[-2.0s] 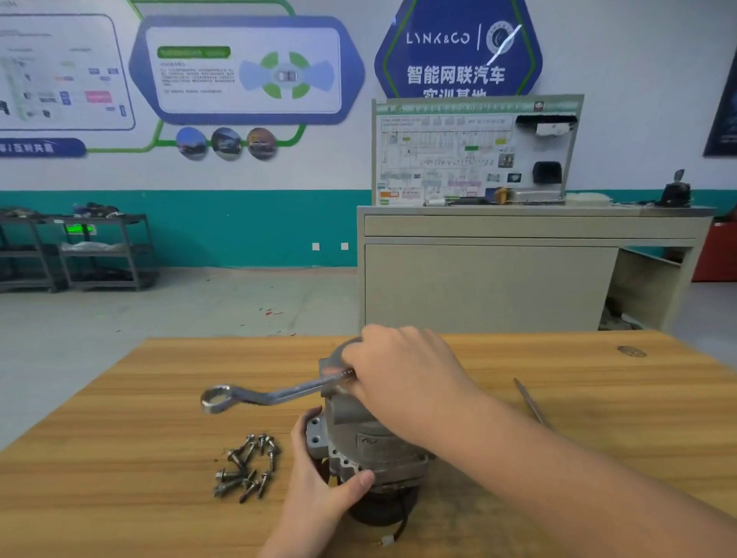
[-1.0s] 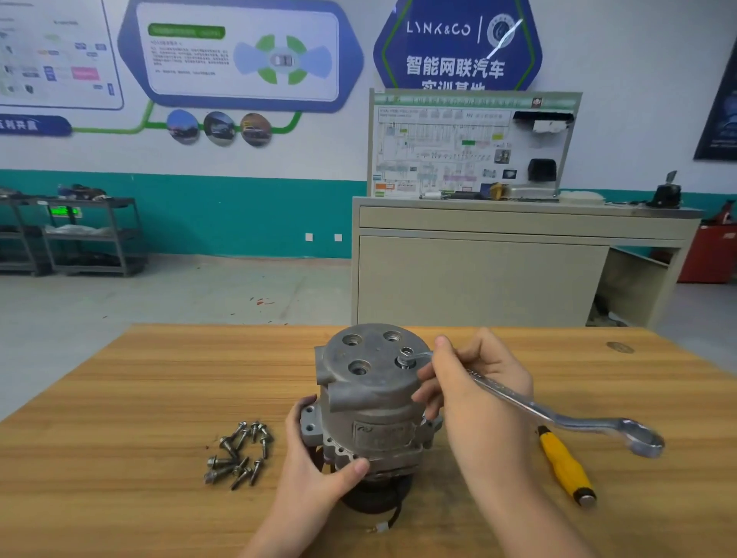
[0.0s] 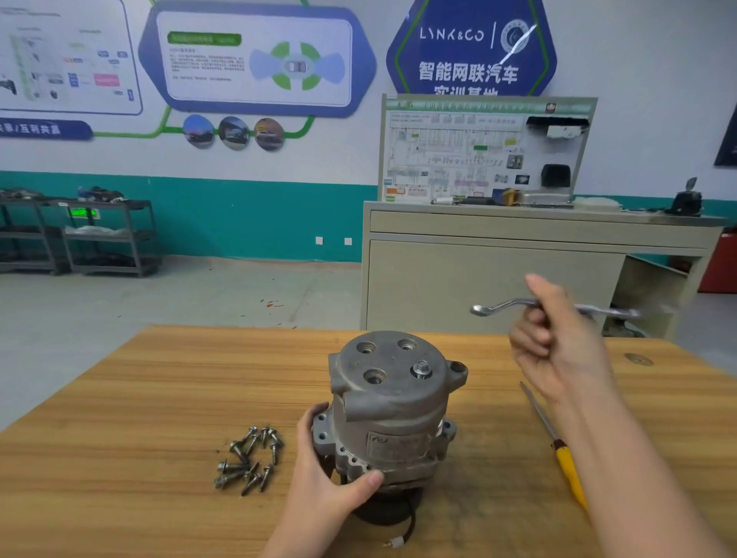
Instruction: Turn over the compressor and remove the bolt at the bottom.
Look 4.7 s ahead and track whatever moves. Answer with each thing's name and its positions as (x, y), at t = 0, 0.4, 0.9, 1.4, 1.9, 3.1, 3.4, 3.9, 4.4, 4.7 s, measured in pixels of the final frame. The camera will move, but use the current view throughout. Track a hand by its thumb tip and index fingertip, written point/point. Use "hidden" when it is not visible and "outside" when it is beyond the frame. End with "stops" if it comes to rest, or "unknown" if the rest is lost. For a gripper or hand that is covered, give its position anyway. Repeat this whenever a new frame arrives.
silver offset ring wrench: (558, 307) (535, 433) (540, 430) (407, 313) (511, 325) (529, 359) (425, 315) (538, 336) (485, 429) (499, 444)
right hand: (524, 278)/(552, 306) (467, 354)/(479, 406) (469, 372)/(474, 399) (392, 302)/(395, 316) (494, 299)/(509, 320) (495, 334)/(493, 352) (406, 302)/(416, 315) (491, 302)/(524, 343) (432, 347)/(465, 404) (441, 361)/(459, 408)

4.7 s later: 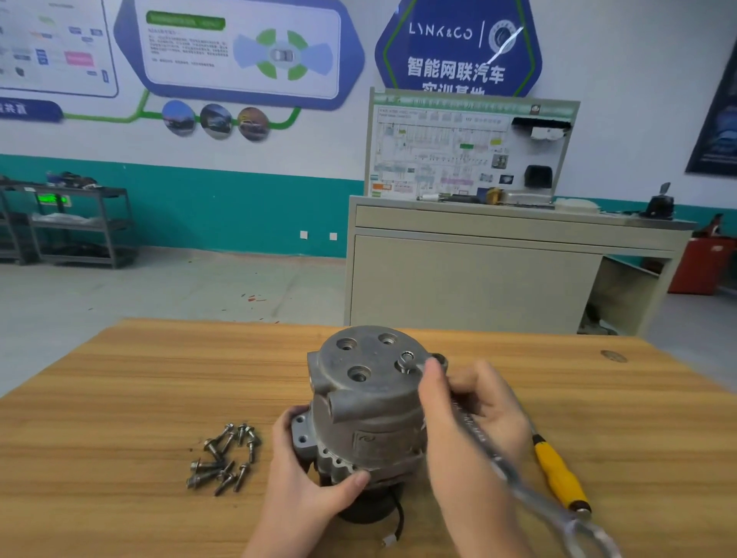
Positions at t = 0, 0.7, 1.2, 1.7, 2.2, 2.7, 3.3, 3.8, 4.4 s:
silver offset ring wrench: (481, 441) (385, 293) (535, 353) (513, 407) (432, 428) (404, 310) (436, 431) (534, 331) (477, 423)
left hand: (378, 489)/(315, 404) (375, 490)/(310, 405) (371, 483)/(312, 405) (372, 489)/(310, 405) (374, 487)/(312, 406) (375, 489)/(314, 402) (376, 493)/(320, 400) (363, 490)/(312, 408) (378, 494)/(315, 411)
right hand: (425, 357)/(443, 405) (370, 284)/(381, 296) (470, 312)/(488, 359) (447, 330)/(450, 383) (401, 354)/(425, 398) (379, 312)/(394, 321) (385, 387)/(384, 404) (484, 304)/(522, 328) (440, 363)/(441, 400)

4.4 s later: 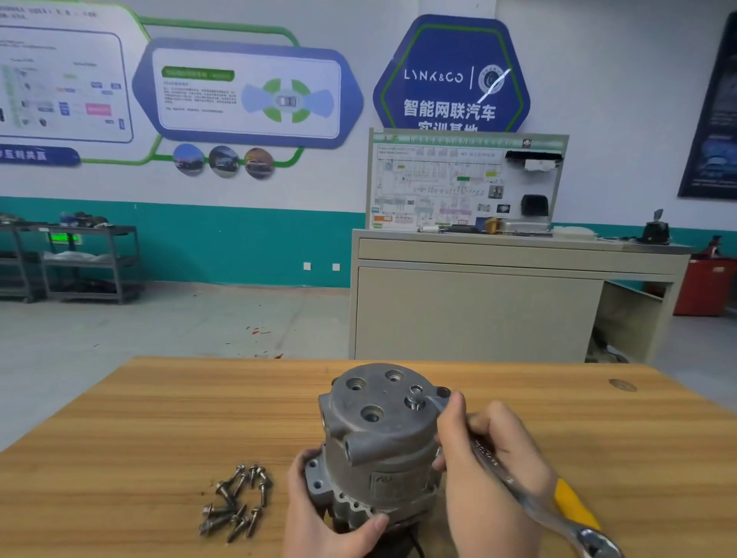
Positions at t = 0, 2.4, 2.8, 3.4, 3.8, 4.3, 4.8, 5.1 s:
grey metal compressor: (378, 458) hidden (393, 464) (396, 467) (392, 473) (397, 462) (388, 468) (385, 470)
silver offset ring wrench: (489, 463) hidden (490, 363) (554, 418) (491, 469) (419, 346) (464, 323) (524, 405)
steel flange bolt: (415, 399) hidden (421, 404) (450, 402) (446, 408) (423, 400) (415, 400) (415, 400)

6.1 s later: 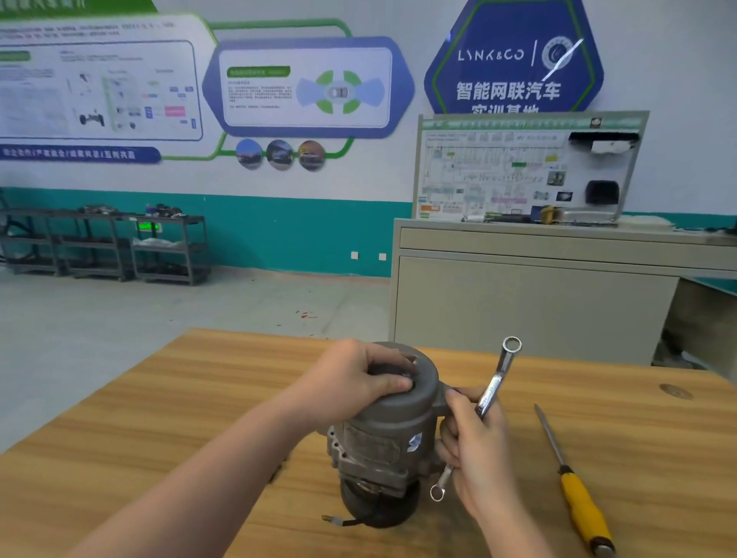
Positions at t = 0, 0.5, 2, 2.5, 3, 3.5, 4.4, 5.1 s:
silver offset ring wrench: (478, 415) (478, 417) (477, 415) (479, 413) (481, 416) (484, 417) (535, 480) (538, 501)
steel flange bolt: (410, 368) (412, 367) (409, 365) (410, 365) (412, 361) (230, 406) hidden hidden
left hand: (410, 379)/(422, 363) (414, 379)/(422, 369) (424, 377)/(413, 363) (421, 371)/(408, 354) (419, 367)/(412, 360) (236, 400)/(230, 415) (440, 402)/(429, 341) (429, 378)/(397, 332)
right hand: (445, 391)/(449, 399) (446, 393)/(451, 400) (447, 389)/(456, 401) (447, 390)/(450, 398) (446, 391)/(454, 401) (449, 392)/(459, 401) (539, 480)/(532, 481) (419, 412)/(392, 425)

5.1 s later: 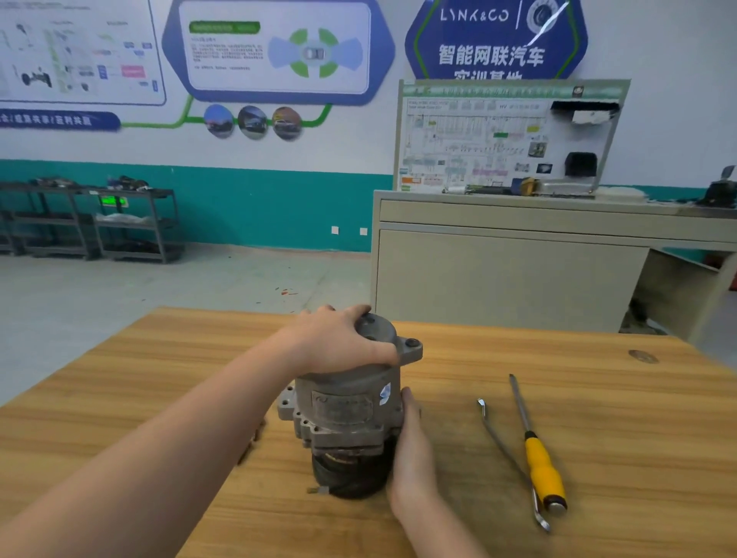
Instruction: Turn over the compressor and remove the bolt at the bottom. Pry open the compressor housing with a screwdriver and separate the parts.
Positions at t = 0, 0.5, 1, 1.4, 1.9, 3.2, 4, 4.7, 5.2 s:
grey metal compressor: (351, 405) (387, 404) (397, 410) (386, 407) (406, 424) (402, 453) (404, 451) (404, 450) (402, 463)
yellow-handled screwdriver: (532, 438) (532, 438) (532, 438) (532, 438) (530, 439) (417, 275) (366, 306) (390, 302) (284, 379)
left hand: (402, 352)/(371, 305) (420, 363)/(389, 300) (376, 403)/(352, 341) (357, 406)/(341, 342) (379, 414)/(377, 371) (437, 492)/(391, 380) (435, 489)/(379, 376) (436, 484)/(378, 375) (431, 478)/(390, 399)
right hand: (394, 386)/(366, 400) (440, 385)/(417, 406) (445, 372)/(437, 392) (401, 395)/(422, 379) (523, 456)/(558, 481) (411, 166)/(415, 180) (318, 207)/(328, 217) (372, 212)/(386, 225) (239, 389)/(246, 366)

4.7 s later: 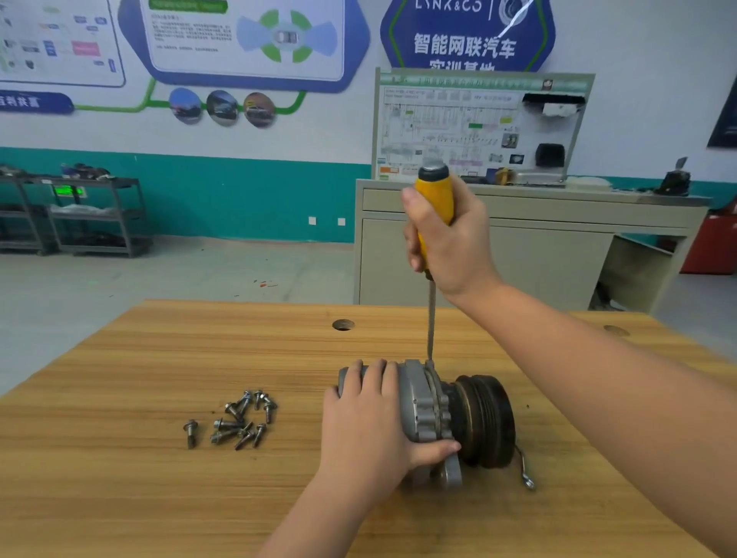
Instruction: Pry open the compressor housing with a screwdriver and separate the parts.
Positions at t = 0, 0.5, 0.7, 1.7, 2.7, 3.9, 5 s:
grey metal compressor: (424, 419) (423, 431) (423, 434) (414, 423) (420, 418) (404, 403) (483, 378)
yellow-handled screwdriver: (432, 274) (339, 347) (325, 382) (356, 327) (528, 399) (544, 384) (544, 384)
left hand: (458, 446)/(392, 353) (453, 441)/(404, 374) (435, 440)/(395, 399) (427, 470)/(383, 353) (440, 448)/(380, 349) (404, 395)/(330, 339) (494, 399)/(494, 302)
right hand: (401, 192)/(414, 205) (283, 363)/(289, 341) (274, 401)/(271, 371) (272, 251)/(291, 267) (535, 417)/(512, 382) (427, 373)/(468, 363) (543, 373)/(535, 367)

